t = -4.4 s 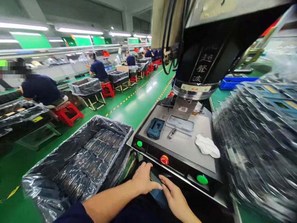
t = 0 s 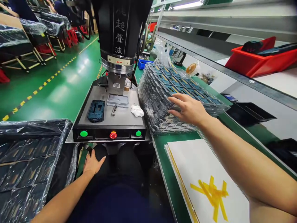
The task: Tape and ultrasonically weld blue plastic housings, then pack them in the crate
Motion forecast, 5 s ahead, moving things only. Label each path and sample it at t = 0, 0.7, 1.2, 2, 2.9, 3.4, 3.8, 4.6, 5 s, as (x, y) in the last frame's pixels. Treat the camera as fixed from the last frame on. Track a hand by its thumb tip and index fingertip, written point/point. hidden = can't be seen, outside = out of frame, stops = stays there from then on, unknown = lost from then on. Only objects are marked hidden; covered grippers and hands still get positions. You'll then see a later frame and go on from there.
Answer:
right hand: (169, 110)/(168, 99) (168, 111)/(167, 99) (167, 114)/(166, 100) (164, 119)/(163, 102) (162, 121)/(162, 106) (158, 126)/(156, 111) (157, 127)/(155, 113) (153, 131)/(150, 119) (153, 131)/(148, 121)

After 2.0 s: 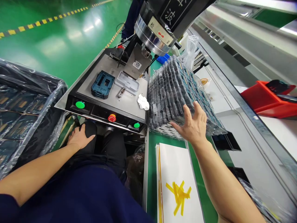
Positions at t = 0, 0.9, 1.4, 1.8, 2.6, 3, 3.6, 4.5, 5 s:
right hand: (174, 121)/(184, 104) (170, 123)/(180, 107) (163, 126)/(170, 110) (161, 126)/(166, 112) (155, 128)/(158, 115) (154, 128)/(155, 116) (153, 129)/(152, 117) (149, 130)/(149, 118) (150, 131)/(150, 119)

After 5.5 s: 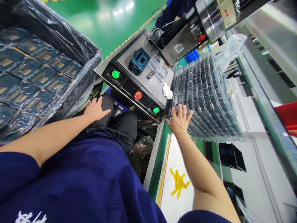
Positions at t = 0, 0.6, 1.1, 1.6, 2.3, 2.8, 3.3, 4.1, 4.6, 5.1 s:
blue plastic housing: (139, 61) (139, 61) (139, 61) (139, 61) (139, 61) (140, 72) (141, 88) (140, 115) (149, 118) (144, 116)
yellow tape strip: hidden hidden hidden hidden hidden hidden (198, 163) (158, 112) (149, 110) (142, 108)

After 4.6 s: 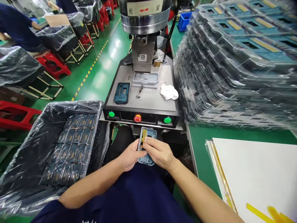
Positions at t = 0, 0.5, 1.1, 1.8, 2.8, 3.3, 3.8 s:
blue plastic housing: (147, 146) (143, 144) (132, 131) (152, 83) (144, 78) stops
yellow tape strip: (144, 136) (139, 136) (128, 132) (149, 86) (142, 80) stops
left hand: (150, 153)/(150, 141) (146, 157)/(146, 139) (137, 144)/(138, 129) (126, 151)/(122, 137) (126, 150)/(123, 136) (121, 138)/(116, 131) (125, 126)/(119, 116)
right hand: (148, 149)/(141, 146) (142, 148)/(139, 146) (138, 146)/(139, 124) (156, 91)/(157, 78) (146, 80)/(147, 78) (157, 105)/(156, 106) (170, 121)/(170, 126)

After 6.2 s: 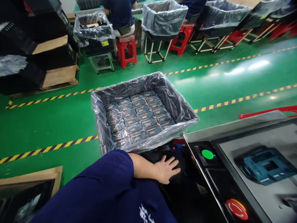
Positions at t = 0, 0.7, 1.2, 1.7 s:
blue plastic housing: hidden hidden (212, 218) outside
yellow tape strip: hidden hidden (217, 217) outside
left hand: (171, 183)/(180, 170) (178, 184)/(180, 167) (227, 214)/(213, 207) outside/(211, 220)

